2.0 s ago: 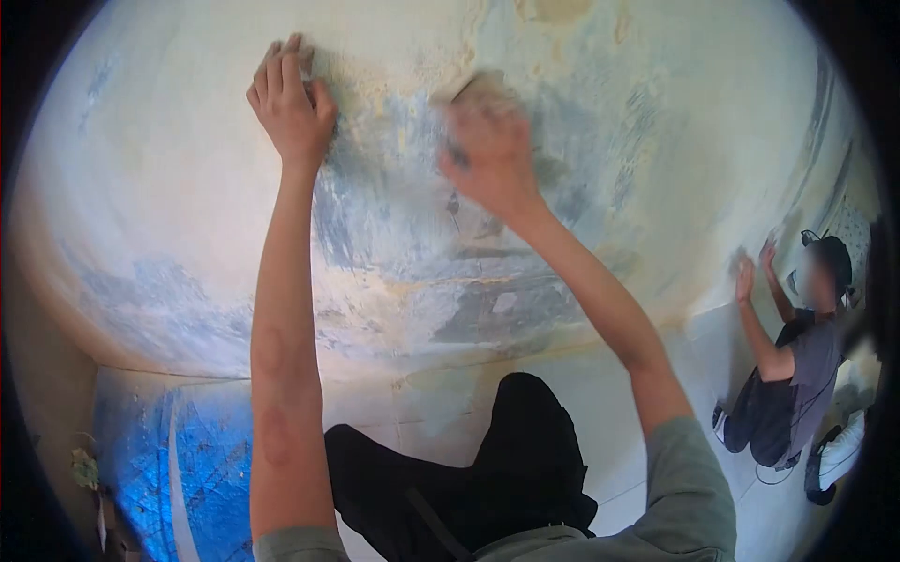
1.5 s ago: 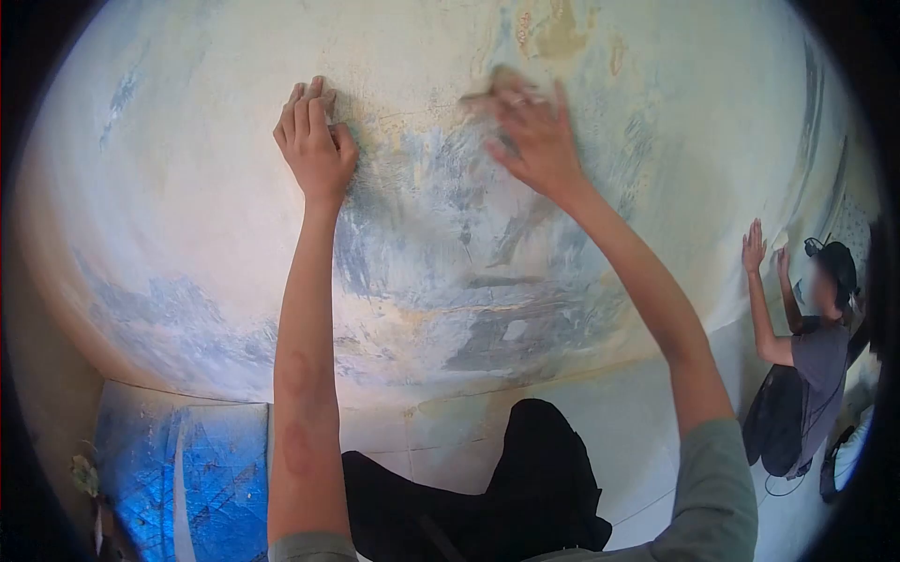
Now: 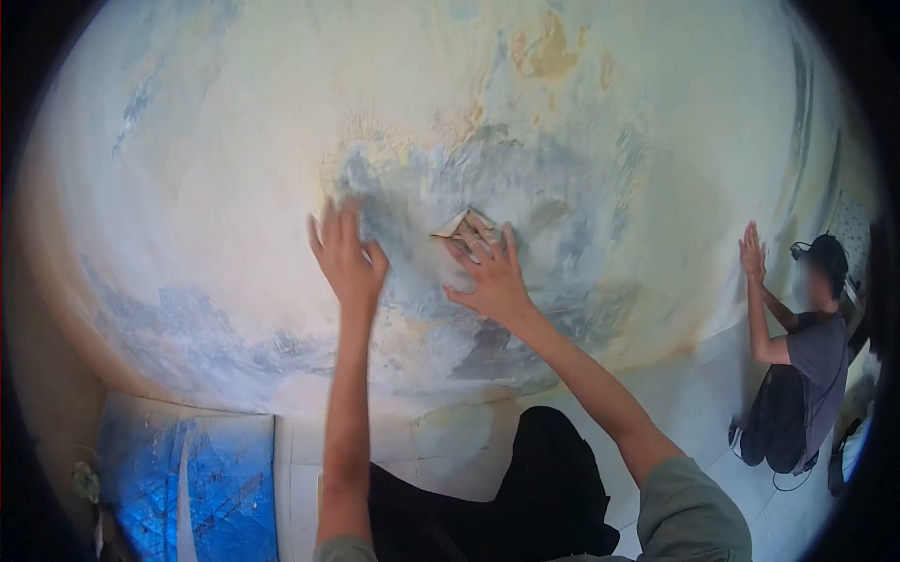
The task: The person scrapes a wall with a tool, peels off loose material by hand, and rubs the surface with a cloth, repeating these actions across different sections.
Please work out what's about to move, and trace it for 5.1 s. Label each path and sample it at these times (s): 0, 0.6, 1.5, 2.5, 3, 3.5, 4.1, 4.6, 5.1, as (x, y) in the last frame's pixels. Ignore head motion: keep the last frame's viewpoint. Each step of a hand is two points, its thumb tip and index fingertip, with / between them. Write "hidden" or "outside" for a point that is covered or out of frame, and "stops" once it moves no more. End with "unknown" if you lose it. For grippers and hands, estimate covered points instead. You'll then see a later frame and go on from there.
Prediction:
folded beige sandpaper: (465, 228) (493, 288) (458, 299) (455, 127) (447, 139) (455, 184) (465, 108) (432, 172) (448, 70)
left hand: (365, 242)/(354, 198) (428, 420)/(426, 402) (404, 405)/(434, 401) (396, 423)/(414, 415) (376, 427)/(392, 416) stops
right hand: (448, 283)/(445, 241) (454, 334)/(459, 304) (444, 335)/(447, 307) (436, 162)/(426, 128) (469, 202)/(439, 183) (481, 219)/(449, 208) (484, 119)/(457, 86) (457, 200)/(425, 187) (455, 120)/(438, 82)

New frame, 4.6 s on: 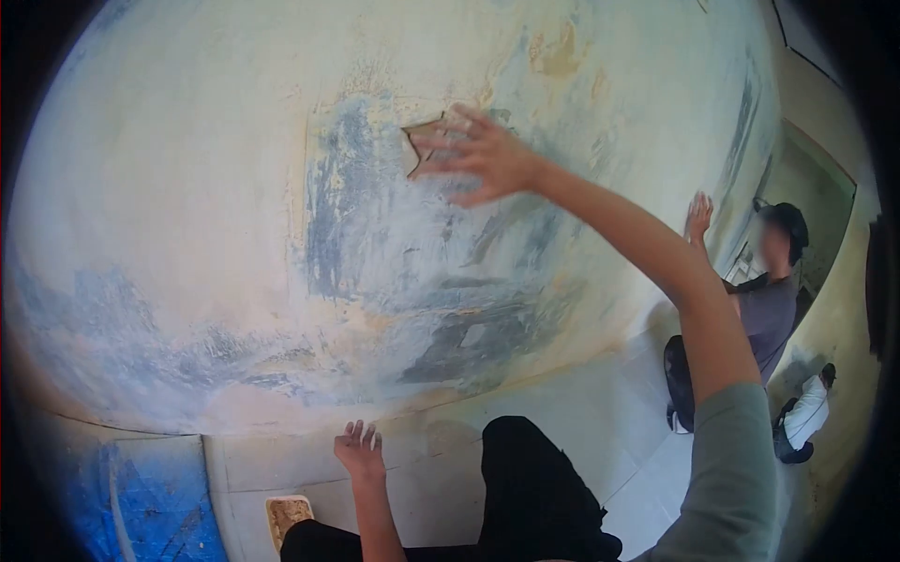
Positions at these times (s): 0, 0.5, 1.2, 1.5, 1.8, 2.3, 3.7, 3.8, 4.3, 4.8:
folded beige sandpaper: (430, 145) (473, 47) (518, 39) (508, 5) (484, 70) (488, 35) (474, 274) (473, 285) (484, 398) (434, 407)
left hand: (339, 436)/(348, 424) (337, 441)/(346, 429) (345, 439)/(349, 425) (350, 436)/(353, 424) (345, 435)/(347, 422) (337, 435)/(344, 424) (338, 453)/(339, 443) (341, 457)/(342, 446) (362, 461)/(362, 451) (358, 466)/(359, 458)
right hand: (451, 179)/(422, 160) (465, 97)/(459, 56) (494, 75)/(502, 36) (482, 40)/(490, 7) (444, 126)/(474, 75) (447, 94)/(485, 35) (488, 238)/(479, 221) (487, 306)/(475, 293) (490, 405)/(484, 396) (444, 418)/(437, 407)

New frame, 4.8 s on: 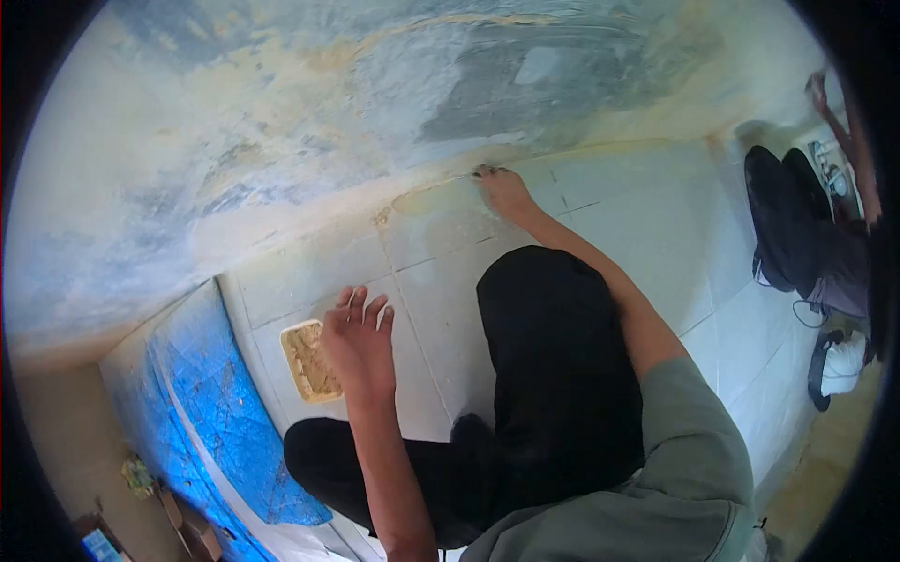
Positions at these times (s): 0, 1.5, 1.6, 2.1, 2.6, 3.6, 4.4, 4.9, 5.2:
left hand: (344, 307)/(351, 285) (315, 279)/(328, 249) (315, 280)/(328, 250) (333, 267)/(346, 243) (331, 270)/(345, 245) unknown

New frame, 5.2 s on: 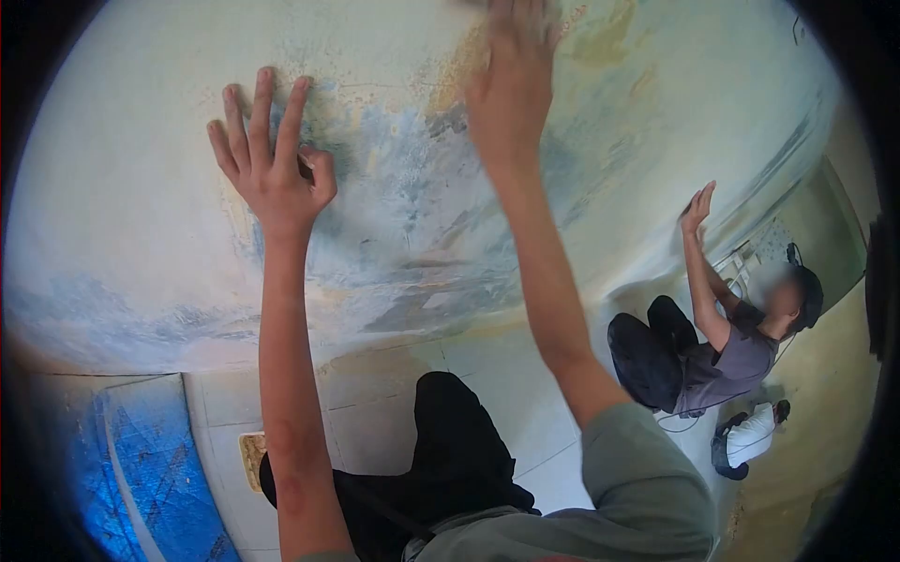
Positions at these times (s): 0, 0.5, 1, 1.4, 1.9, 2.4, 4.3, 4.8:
folded beige sandpaper: (485, 3) (477, 13) (474, 8) (472, 3) (502, 13) (499, 27) hidden (466, 101)
left hand: (299, 147)/(307, 77) (300, 148)/(308, 78) (297, 149)/(306, 78) (296, 147)/(303, 78) (450, 20)/outside (470, 27)/(454, 15) unknown
right hand: (487, 77)/(491, 12) (483, 75)/(487, 17) (523, 23)/outside (525, 2)/outside (511, 63)/(486, 21) (530, 40)/(546, 27) unknown

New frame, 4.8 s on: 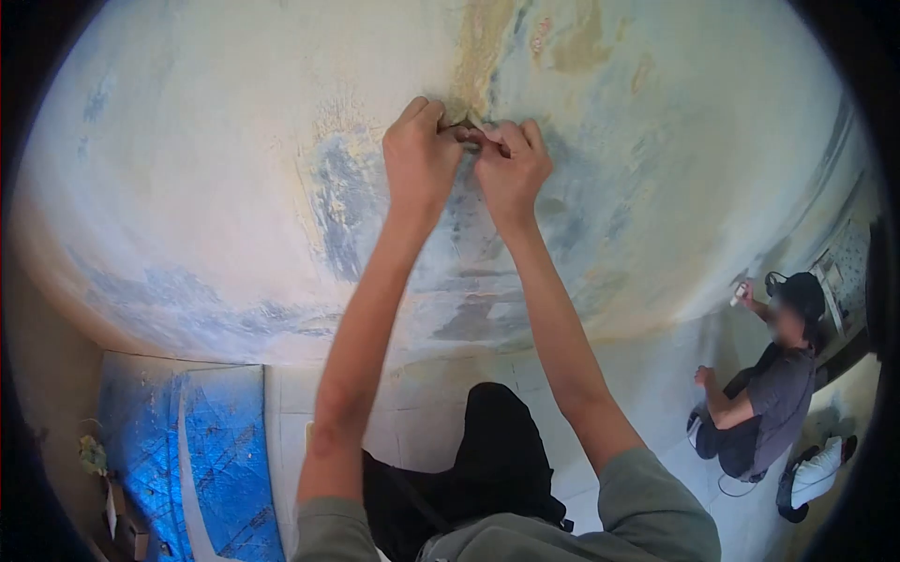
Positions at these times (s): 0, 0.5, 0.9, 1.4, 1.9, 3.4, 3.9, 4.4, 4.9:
folded beige sandpaper: (465, 129) (472, 88) (477, 55) (490, 26) outside (482, 65) (478, 83) (478, 90) (480, 61)

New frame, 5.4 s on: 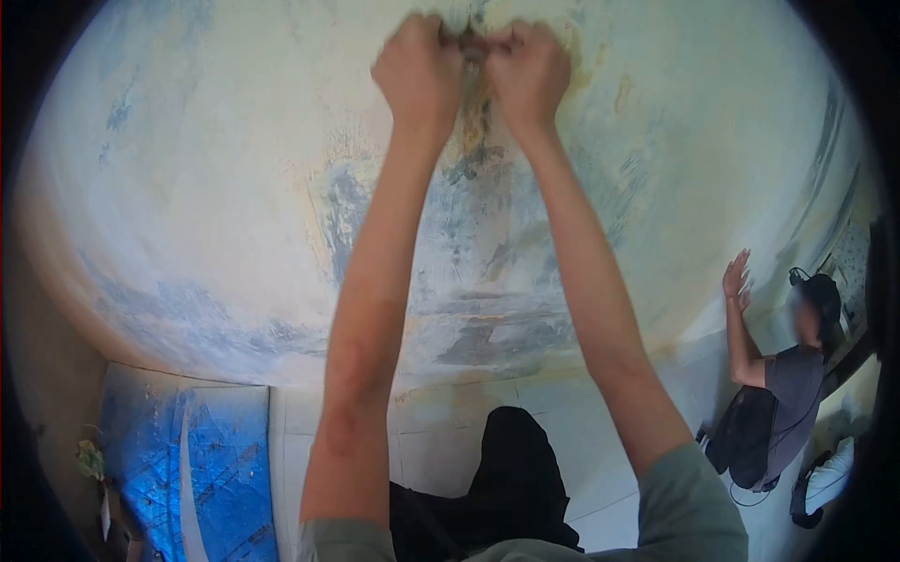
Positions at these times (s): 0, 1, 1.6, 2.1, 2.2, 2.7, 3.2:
folded beige sandpaper: (472, 45) (469, 91) (473, 66) (465, 246) (454, 258) (421, 301) (411, 182)
left hand: (444, 42)/(438, 44) (439, 83)/(434, 86) (450, 62)/(445, 62) (449, 234)/(442, 229) (445, 255)/(430, 253) (421, 296)/(416, 298) (425, 209)/(413, 183)
right hand: (494, 41)/(500, 44) (490, 85)/(497, 90) (495, 75)/(499, 78) (472, 253)/(479, 254) (465, 275)/(473, 278) (434, 357)/(437, 355) (456, 348)/(456, 349)

